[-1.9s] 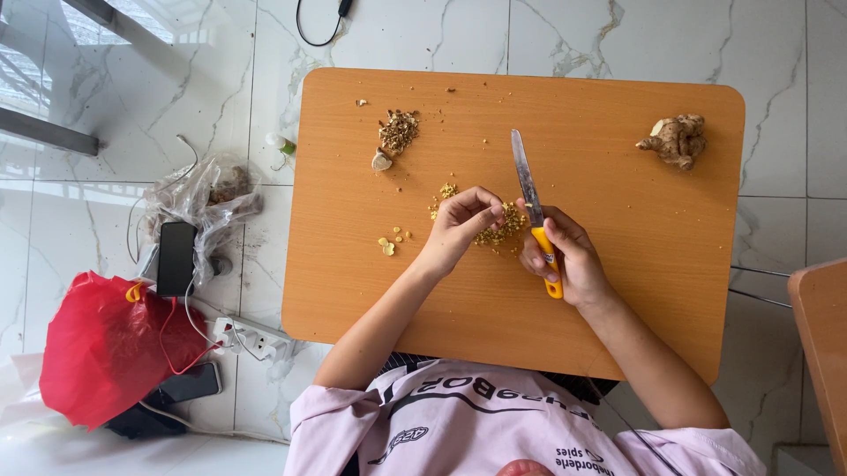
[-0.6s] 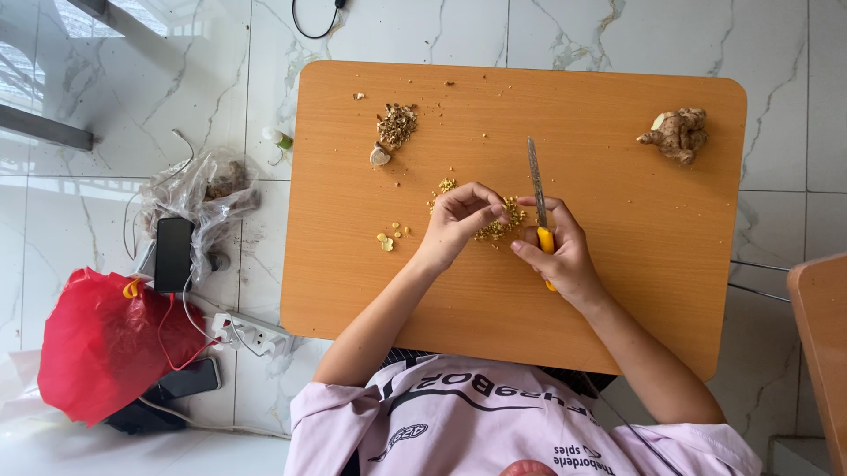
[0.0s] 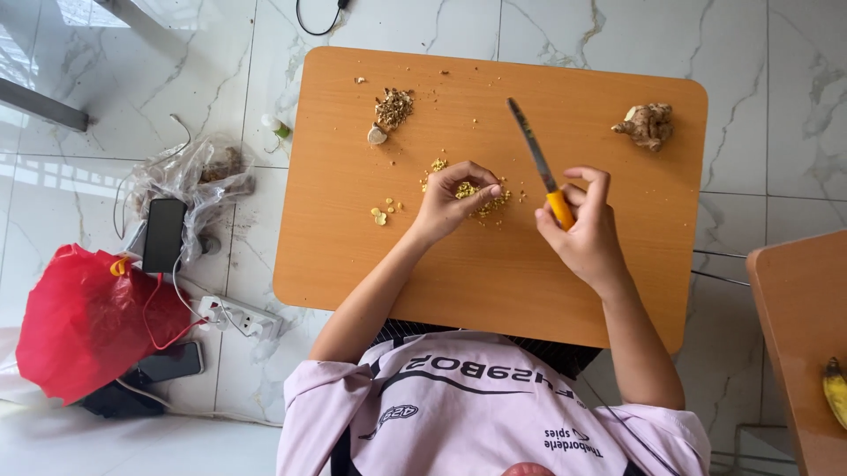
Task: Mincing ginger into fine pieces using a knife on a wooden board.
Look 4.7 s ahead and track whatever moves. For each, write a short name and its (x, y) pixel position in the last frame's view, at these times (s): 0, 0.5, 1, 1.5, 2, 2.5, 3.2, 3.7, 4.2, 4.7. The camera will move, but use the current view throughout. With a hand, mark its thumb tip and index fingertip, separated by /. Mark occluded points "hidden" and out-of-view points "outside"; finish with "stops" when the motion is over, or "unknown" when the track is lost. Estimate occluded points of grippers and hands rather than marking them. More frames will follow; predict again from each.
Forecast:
yellow-handled knife: (549, 182) (530, 268) (492, 268) (487, 272) (486, 273) (485, 275) (487, 270) (486, 279) (476, 271) (491, 276)
left hand: (501, 193)/(499, 184) (450, 252)/(454, 249) (436, 251)/(443, 247) (438, 254)/(441, 253) (439, 262)/(445, 256) (439, 264)/(448, 255) (446, 270)/(451, 247) (446, 263)/(453, 250) stops
right hand: (543, 217)/(566, 174) (536, 291)/(544, 277) (503, 282)/(502, 273) (500, 284)/(496, 276) (498, 285)/(496, 279) (497, 285)/(495, 283) (494, 281)/(498, 275) (489, 291)/(497, 289) (480, 281)/(485, 277) (494, 285)/(501, 277)

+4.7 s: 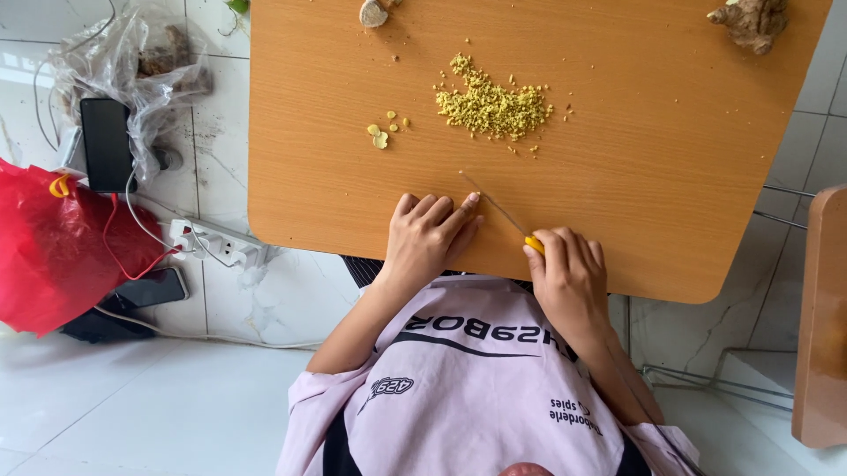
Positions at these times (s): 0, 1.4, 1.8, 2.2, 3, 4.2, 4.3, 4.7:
yellow-handled knife: (520, 229) (523, 247) (528, 239) (543, 235) (573, 224) (558, 219) stops
left hand: (475, 214)/(477, 201) (474, 213)/(475, 205) (481, 211)/(481, 204) (470, 185)/(478, 169) (466, 185)/(472, 179) (467, 189)/(488, 161) stops
right hand: (523, 241)/(534, 231) (533, 264)/(539, 255) (536, 257)/(542, 246) (554, 252)/(562, 237) (584, 244)/(596, 227) (566, 234)/(575, 222) stops

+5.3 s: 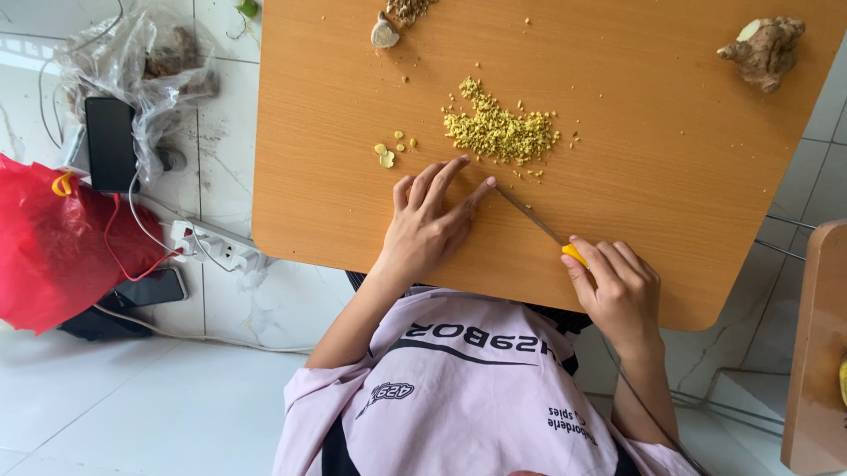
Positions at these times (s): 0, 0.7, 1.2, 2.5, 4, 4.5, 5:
yellow-handled knife: (556, 239) (550, 242) (547, 237) (561, 219) (524, 234) (554, 219) (580, 226)
small ginger piece: hidden hidden hidden (480, 204) (439, 186) (458, 194) (472, 196)
left hand: (469, 208)/(494, 182) (469, 204)/(493, 176) (470, 209)/(495, 188) (470, 199)/(477, 194) (442, 192)/(440, 191) (452, 198)/(457, 194) (457, 198)/(465, 190)
right hand: (564, 255)/(573, 242) (557, 260)/(567, 245) (555, 252)/(564, 239) (567, 235)/(571, 231) (529, 247)/(535, 236) (563, 238)/(569, 221) (590, 241)/(598, 226)

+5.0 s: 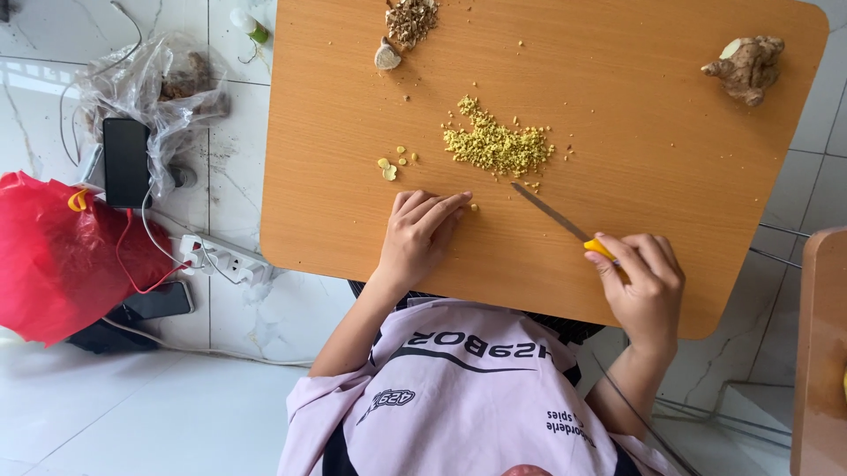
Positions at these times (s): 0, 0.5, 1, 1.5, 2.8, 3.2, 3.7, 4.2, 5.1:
yellow-handled knife: (580, 235) (537, 237) (536, 237) (533, 237) (536, 238) (539, 236) (531, 242) (552, 246) (559, 250)
left hand: (460, 208)/(468, 200) (455, 207)/(469, 200) (454, 210)/(468, 201) (452, 210)/(466, 201) (454, 210)/(463, 207) (458, 213)/(469, 204) (465, 221)/(478, 214) (471, 218)/(471, 220) (484, 229)/(495, 204)
right hand: (589, 249)/(597, 235) (545, 245)/(553, 235) (546, 248)/(553, 235) (543, 248)/(550, 236) (545, 246)/(550, 235) (550, 242)/(552, 232) (541, 253)/(545, 239) (560, 257)/(566, 245) (578, 258)/(580, 248)

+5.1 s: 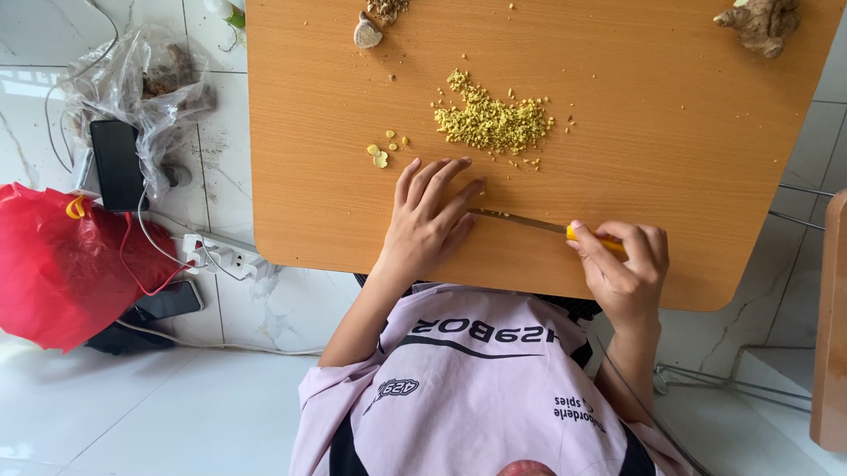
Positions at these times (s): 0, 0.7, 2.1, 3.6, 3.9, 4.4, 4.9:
yellow-handled knife: (555, 227) (552, 219) (534, 232) (516, 225) stops
left hand: (472, 210)/(481, 183) (465, 206)/(472, 210) (473, 201)/(471, 202) (482, 192)/(480, 193) stops
right hand: (575, 234)/(576, 224) (565, 227)/(571, 217) (544, 244)/(551, 237) (521, 240)/(527, 228) (519, 229)/(528, 218) (521, 234)/(526, 224) (518, 234)/(521, 224)

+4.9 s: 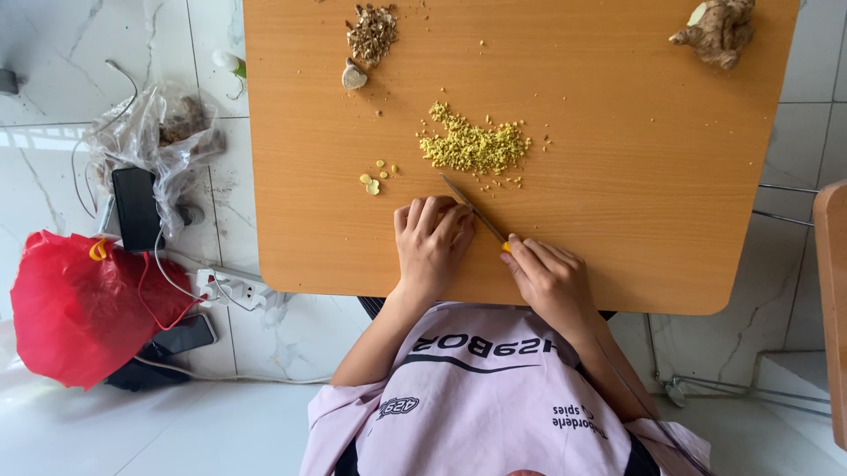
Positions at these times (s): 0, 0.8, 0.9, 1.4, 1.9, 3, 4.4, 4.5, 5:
yellow-handled knife: (499, 237) (499, 235) (503, 239) (516, 250) (509, 244) (506, 244) (500, 238) (500, 242) (496, 250)
right hand: (505, 251)/(507, 240) (508, 252)/(511, 244) (512, 255)/(514, 248) (527, 265)/(529, 260) (519, 260)/(521, 257) (513, 259)/(520, 252) (504, 256)/(510, 249) (503, 257)/(510, 254) (493, 267)/(507, 266)

